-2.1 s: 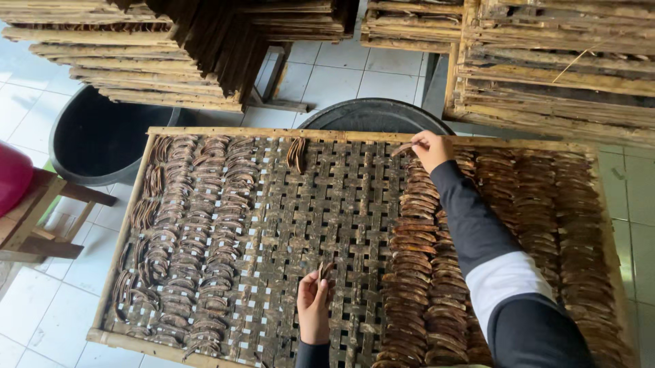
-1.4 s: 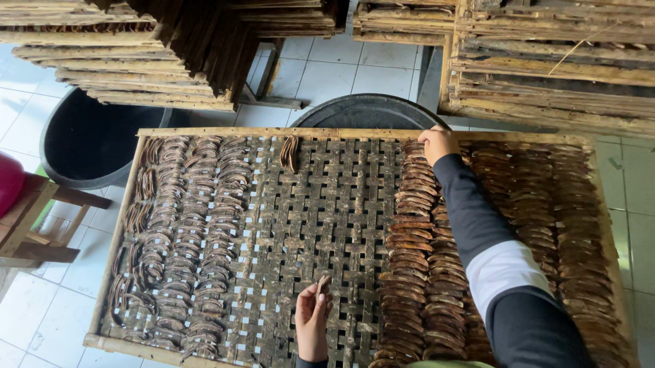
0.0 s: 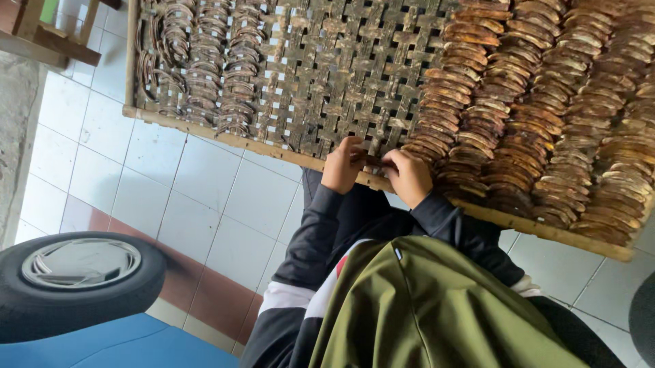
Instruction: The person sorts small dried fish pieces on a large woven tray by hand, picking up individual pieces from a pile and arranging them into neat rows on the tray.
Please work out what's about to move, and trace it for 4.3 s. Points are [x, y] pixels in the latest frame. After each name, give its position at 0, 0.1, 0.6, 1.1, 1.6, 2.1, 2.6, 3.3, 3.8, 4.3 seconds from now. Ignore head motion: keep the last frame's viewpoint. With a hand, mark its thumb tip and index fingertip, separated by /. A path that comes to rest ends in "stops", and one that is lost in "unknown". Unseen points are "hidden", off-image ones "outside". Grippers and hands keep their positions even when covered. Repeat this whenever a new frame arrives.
small bunch of dried fish pieces: [372, 162] [370, 160] [372, 163] [366, 166] [367, 170] [356, 176] [356, 176] [356, 176] [356, 176] hidden
bunch of golden-brown dried fish pieces: outside outside outside outside outside outside outside [368, 36] [310, 134] [323, 144]
left hand: [365, 160]/[361, 138] [363, 164]/[359, 142] [358, 158]/[359, 139] [357, 165]/[354, 149] [358, 174]/[356, 151] [329, 77]/[315, 61] outside [366, 58]/[370, 39] [329, 154]/[322, 134] [333, 158]/[322, 146]
right hand: [384, 169]/[385, 162] [384, 168]/[385, 161] [385, 166]/[385, 159] [382, 167]/[381, 161] [383, 173]/[377, 165] [389, 166]/[384, 164] [399, 155]/[396, 153] [384, 122]/[383, 88] [368, 158]/[372, 155] [365, 168]/[365, 162]

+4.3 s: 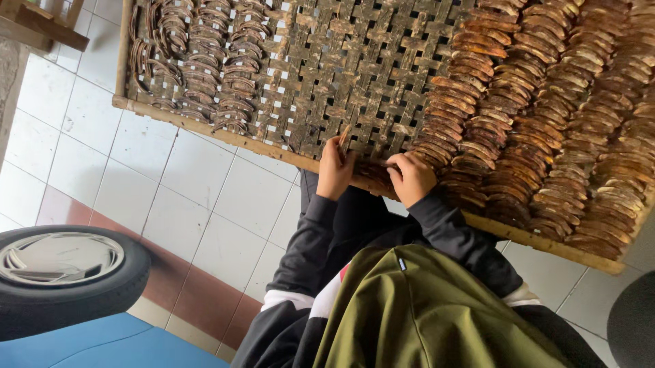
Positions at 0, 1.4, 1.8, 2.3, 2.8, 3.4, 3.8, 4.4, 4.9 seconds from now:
bunch of golden-brown dried fish pieces: [344, 138] [365, 135] [376, 137] [365, 158] [362, 157] [362, 157] hidden hidden hidden
curved brown dried fish piece: hidden hidden hidden [241, 126] [237, 124] [238, 127] [379, 126] [381, 142] [382, 141]
left hand: [353, 153]/[342, 139] [361, 145]/[358, 132] [378, 150]/[376, 134] [256, 130]/[239, 120] [224, 128]/[217, 110] [226, 134]/[222, 119] [376, 137]/[372, 114] [367, 142]/[370, 124] [359, 140]/[362, 123]
right hand: [389, 168]/[390, 162] [385, 166]/[390, 147] [381, 157]/[386, 139] [382, 162]/[379, 156] [379, 163]/[378, 156] [378, 160]/[377, 153] [390, 133]/[386, 124] [394, 152]/[393, 143] [395, 155]/[393, 150]

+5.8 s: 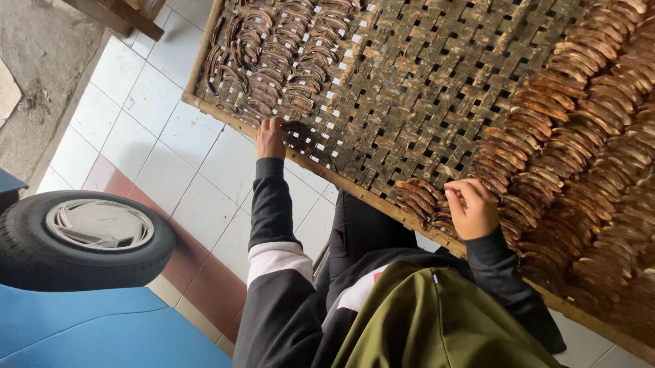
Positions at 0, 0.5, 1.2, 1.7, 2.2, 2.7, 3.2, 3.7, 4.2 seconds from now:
thin curved dried fish pieces: [292, 127] [432, 157] [397, 160] [436, 164] [427, 173] [425, 167] hidden hidden hidden
small bunch of dried fish pieces: hidden hidden hidden hidden [298, 110] [297, 98] [311, 99] [453, 151] [378, 141]
left hand: [283, 133]/[283, 119] [411, 183]/[426, 165] [386, 166]/[384, 151] [419, 183]/[417, 156] [365, 149]/[359, 133] [285, 103]/[277, 81] [296, 108]/[295, 86] [425, 162]/[434, 144] [372, 160]/[367, 140]
right hand: [448, 189]/[449, 185] [438, 160]/[441, 145] [426, 176]/[426, 172] [440, 165]/[439, 154] [434, 174]/[434, 168] [436, 175]/[437, 166] [441, 175]/[442, 166] [462, 152]/[466, 135] [430, 161]/[431, 158]

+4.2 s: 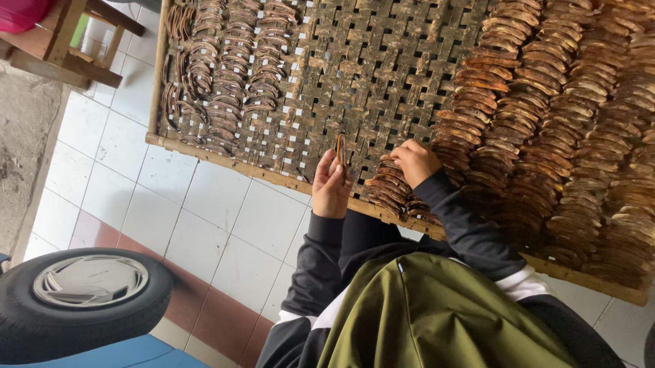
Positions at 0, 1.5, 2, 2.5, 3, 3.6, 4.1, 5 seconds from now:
small bunch of dried fish pieces: [340, 151] [399, 150] [398, 146] hidden hidden hidden hidden hidden
dark curved dried fish piece: [260, 106] [269, 93] [267, 93] [363, 126] [407, 116] [396, 124] [402, 124] [402, 124]
small bunch of dried fish pieces: hidden hidden hidden hidden hidden [261, 79] [271, 60] [276, 74]
left hand: [338, 170]/[330, 152] [264, 106]/[255, 79] [258, 105]/[257, 86] [352, 137]/[342, 121] [392, 122]/[378, 98] [389, 133]/[380, 110] [289, 77]/[283, 58] [276, 84]/[269, 71]
right hand: [394, 160]/[394, 157] [400, 147]/[405, 143] [405, 150]/[405, 141] [408, 134]/[411, 130] [407, 121]/[400, 112] [413, 130]/[407, 124] [433, 134]/[433, 126] [407, 137]/[406, 130]

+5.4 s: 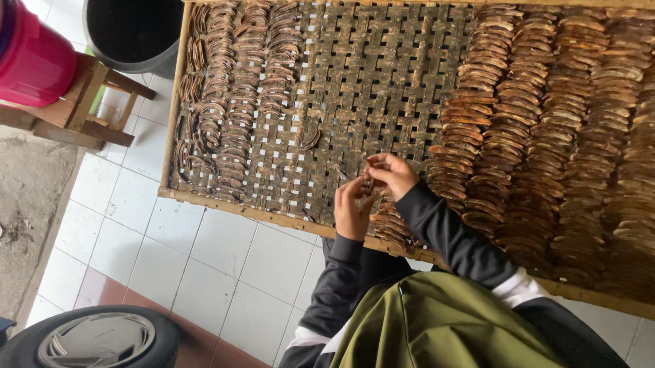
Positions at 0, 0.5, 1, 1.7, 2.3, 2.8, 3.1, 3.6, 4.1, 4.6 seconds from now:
small bunch of dried fish pieces: [366, 181] [358, 194] [376, 166] [403, 164] [404, 163] hidden hidden hidden hidden hidden
curved brown dried fish piece: [310, 141] [310, 141] [310, 141] [314, 141] [408, 139] [405, 165] [402, 158] hidden hidden hidden
small bunch of dried fish pieces: hidden hidden hidden hidden hidden [266, 112] [269, 107] [272, 104] [266, 102] [356, 136]
left hand: [365, 193]/[357, 178] [350, 200]/[346, 179] [363, 176]/[357, 161] [311, 153]/[308, 138] [354, 168]/[339, 152] [296, 183]/[287, 176] [266, 124]/[259, 107] [266, 110]/[265, 91] [264, 109]/[259, 92] [361, 149]/[349, 133]
right hand: [372, 167]/[369, 161] [397, 166]/[397, 161] [392, 162]/[394, 143] [410, 164]/[413, 161] [410, 140]/[416, 136] [405, 163]/[408, 156] [411, 149]/[404, 144] [410, 146]/[399, 143] [411, 135]/[407, 127] [411, 134]/[414, 128]

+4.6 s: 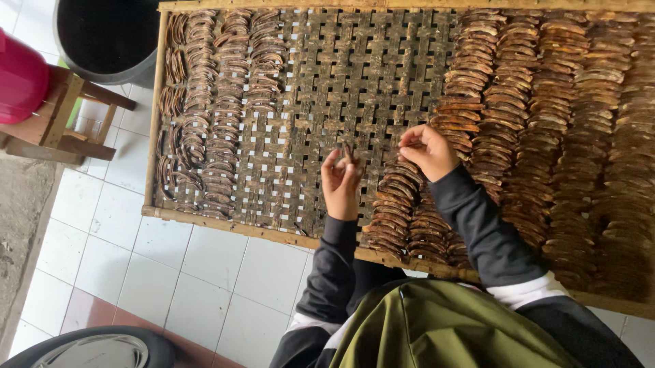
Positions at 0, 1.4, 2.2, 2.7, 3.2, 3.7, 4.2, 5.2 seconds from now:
small bunch of dried fish pieces: [347, 155] [367, 175] [392, 154] [397, 153] hidden hidden hidden hidden
small bunch of dried fish pieces: hidden hidden [258, 106] [264, 90] [262, 113] [377, 169] [346, 188] [354, 193]
curved brown dried fish piece: hidden hidden hidden hidden hidden hidden [392, 143] [391, 161]
left hand: [353, 167]/[340, 151] [367, 184]/[352, 168] [264, 129]/[254, 114] [258, 100]/[251, 82] [262, 122]/[252, 105] [370, 183]/[362, 168] [326, 191]/[338, 184] [360, 191]/[360, 184]
right hand: [402, 150]/[405, 143] [392, 150]/[391, 142] [400, 146]/[392, 144] [420, 164]/[419, 156] [400, 173]/[398, 164] [386, 172]/[383, 165] [397, 139]/[396, 135] [411, 121]/[401, 128]

